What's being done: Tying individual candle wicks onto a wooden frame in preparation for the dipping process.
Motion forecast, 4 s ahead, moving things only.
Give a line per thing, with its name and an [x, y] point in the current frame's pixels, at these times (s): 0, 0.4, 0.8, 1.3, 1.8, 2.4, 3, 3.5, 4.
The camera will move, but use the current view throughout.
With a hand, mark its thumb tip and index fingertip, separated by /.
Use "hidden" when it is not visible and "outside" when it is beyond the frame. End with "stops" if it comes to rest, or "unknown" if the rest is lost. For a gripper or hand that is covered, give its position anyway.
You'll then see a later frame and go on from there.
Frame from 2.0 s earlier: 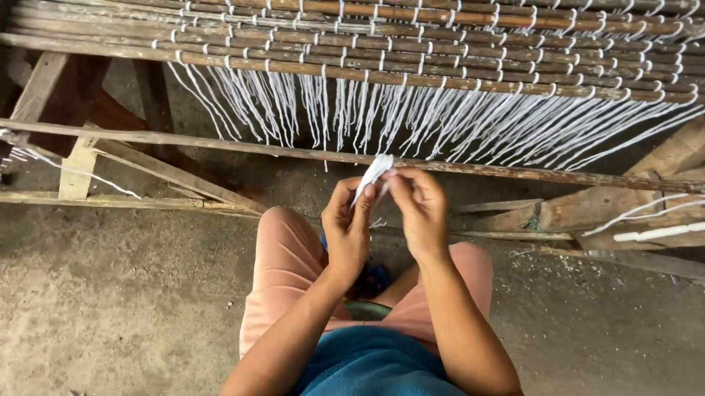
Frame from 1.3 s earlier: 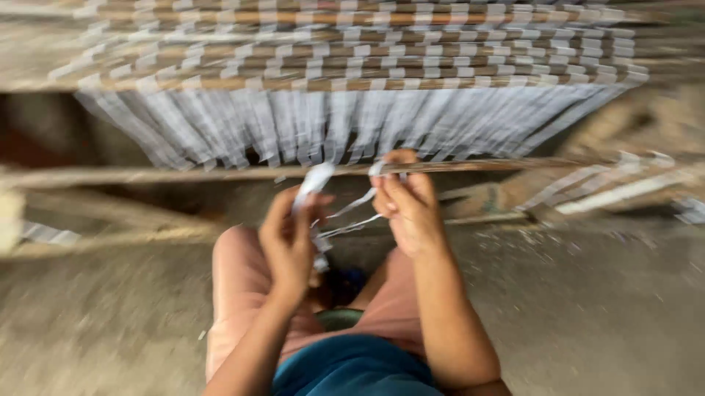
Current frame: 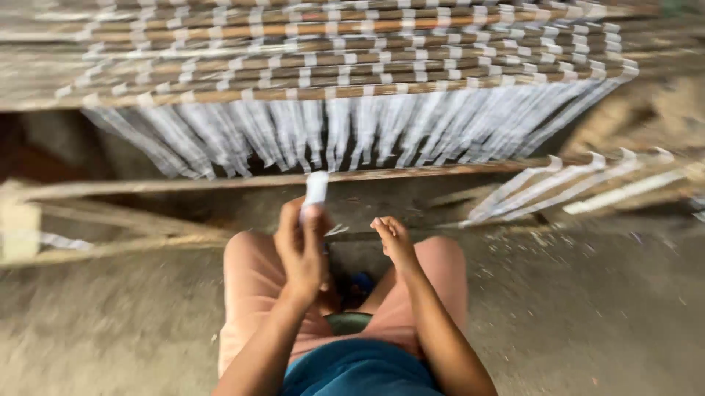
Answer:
white wick string: hidden [339, 210] [346, 219] [386, 220] [476, 214] [479, 196] stops
white wick string: hidden hidden hidden [336, 204] [416, 196] [438, 201] [450, 193] stops
left hand: [310, 209]/[318, 206] [309, 200]/[326, 198] [310, 202]/[327, 199] [300, 199]/[310, 202] [303, 205]/[309, 192] [305, 206]/[316, 212] [306, 208]/[316, 204] stops
right hand: [381, 216]/[376, 224] [363, 184]/[359, 180] [331, 181]/[328, 172] [382, 177]/[362, 189] [491, 175]/[472, 182] [399, 212]/[396, 222] [322, 188]/[323, 191] [324, 190]/[324, 193] [322, 184]/[323, 176]

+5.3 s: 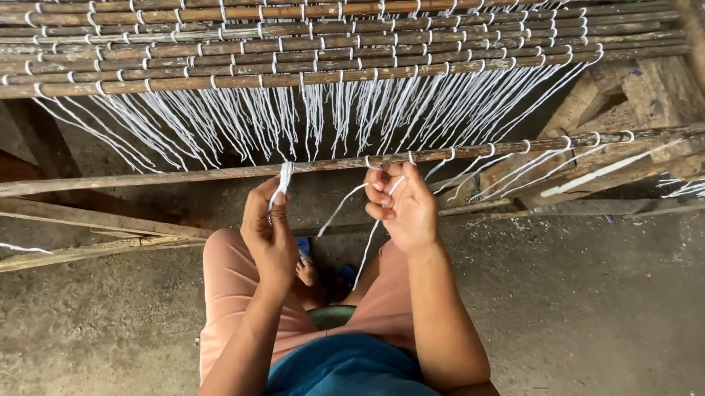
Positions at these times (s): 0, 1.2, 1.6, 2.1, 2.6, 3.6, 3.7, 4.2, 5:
bundle of white wicks: [283, 183] [277, 180] [273, 183] [255, 185] [256, 190] [218, 186] [233, 189] [215, 186] [222, 187]
white wick string: [386, 204] [399, 186] stops
white wick string: [342, 204] [369, 185] stops
white wick string: hidden hidden hidden [300, 182] [304, 188] [301, 184] [297, 185] [291, 197] [323, 194]
white wick string: hidden hidden hidden hidden [244, 219] [236, 216] [243, 216] [222, 182] [287, 202]
left hand: [275, 195]/[288, 203] [253, 190]/[267, 188] [257, 197]/[270, 198] [243, 202]/[251, 197] [245, 208]/[256, 204] [209, 199]/[216, 190] [237, 207]/[243, 198] [220, 191]/[222, 181] [225, 203]/[236, 187]
right hand: [406, 161]/[376, 176] [310, 174]/[307, 175] [287, 177]/[285, 172] [279, 191]/[284, 167] [281, 192]/[272, 187] [282, 174]/[277, 183] [279, 177]/[265, 195] [293, 171]/[287, 184] [319, 182]/[294, 204]

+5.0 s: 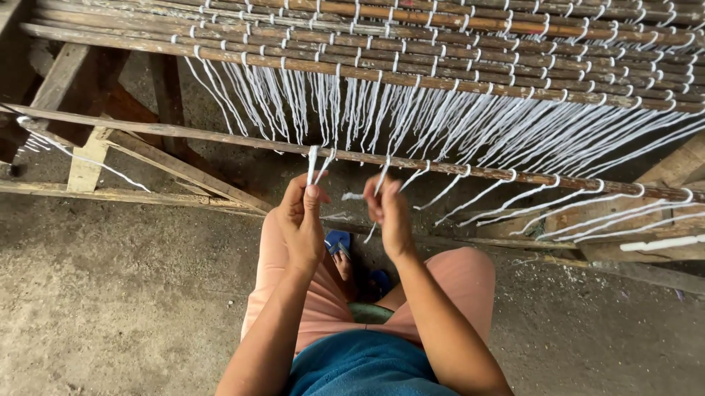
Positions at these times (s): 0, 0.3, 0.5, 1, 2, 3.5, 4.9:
bundle of white wicks: [312, 167] [314, 167] [314, 170] [304, 168] [262, 161] [216, 149] [173, 143]
white wick string: [323, 168] [326, 171] [324, 173] [340, 171] [328, 191] [344, 183] hidden
white wick string: hidden hidden hidden hidden [274, 199] [216, 181] [216, 181]
white wick string: hidden hidden hidden hidden hidden [268, 179] [238, 185]
left hand: [311, 181]/[322, 170] [308, 185]/[312, 177] [307, 185]/[307, 181] [301, 178]/[298, 183] [267, 168]/[262, 177] [208, 159]/[211, 157] [171, 143]/[171, 142]
right hand: [398, 182]/[365, 197] [348, 269]/[352, 268] [329, 204]/[327, 192] [328, 165]/[327, 161] [333, 163]/[311, 173] [279, 163]/[269, 166] [242, 163]/[231, 165]

